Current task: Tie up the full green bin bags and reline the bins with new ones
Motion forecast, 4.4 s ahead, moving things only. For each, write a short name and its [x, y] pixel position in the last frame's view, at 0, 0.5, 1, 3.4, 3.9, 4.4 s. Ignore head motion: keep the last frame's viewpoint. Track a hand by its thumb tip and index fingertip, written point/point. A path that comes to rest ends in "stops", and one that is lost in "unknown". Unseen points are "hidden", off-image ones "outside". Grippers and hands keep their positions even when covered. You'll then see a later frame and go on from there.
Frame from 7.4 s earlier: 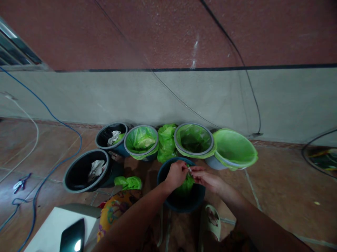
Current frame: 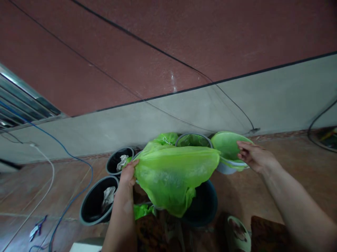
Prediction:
empty green bin liner: [185, 174] [183, 183] [193, 182] [212, 170] [208, 160] [216, 178]
right hand: [234, 142]/[238, 144] [191, 163]/[191, 147] [191, 159]/[191, 156] [232, 144]/[233, 143] unknown

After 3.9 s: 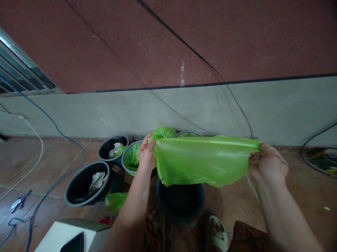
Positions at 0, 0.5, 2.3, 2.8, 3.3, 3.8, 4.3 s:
empty green bin liner: [204, 160] [209, 179] [177, 197] [177, 202] [173, 202] [176, 205] [184, 199]
left hand: [156, 139]/[152, 133] [157, 146]/[157, 150] [159, 176]/[159, 177] [160, 175]/[162, 176] [160, 175]/[161, 177] [159, 186]/[160, 185] [155, 190]/[157, 180]

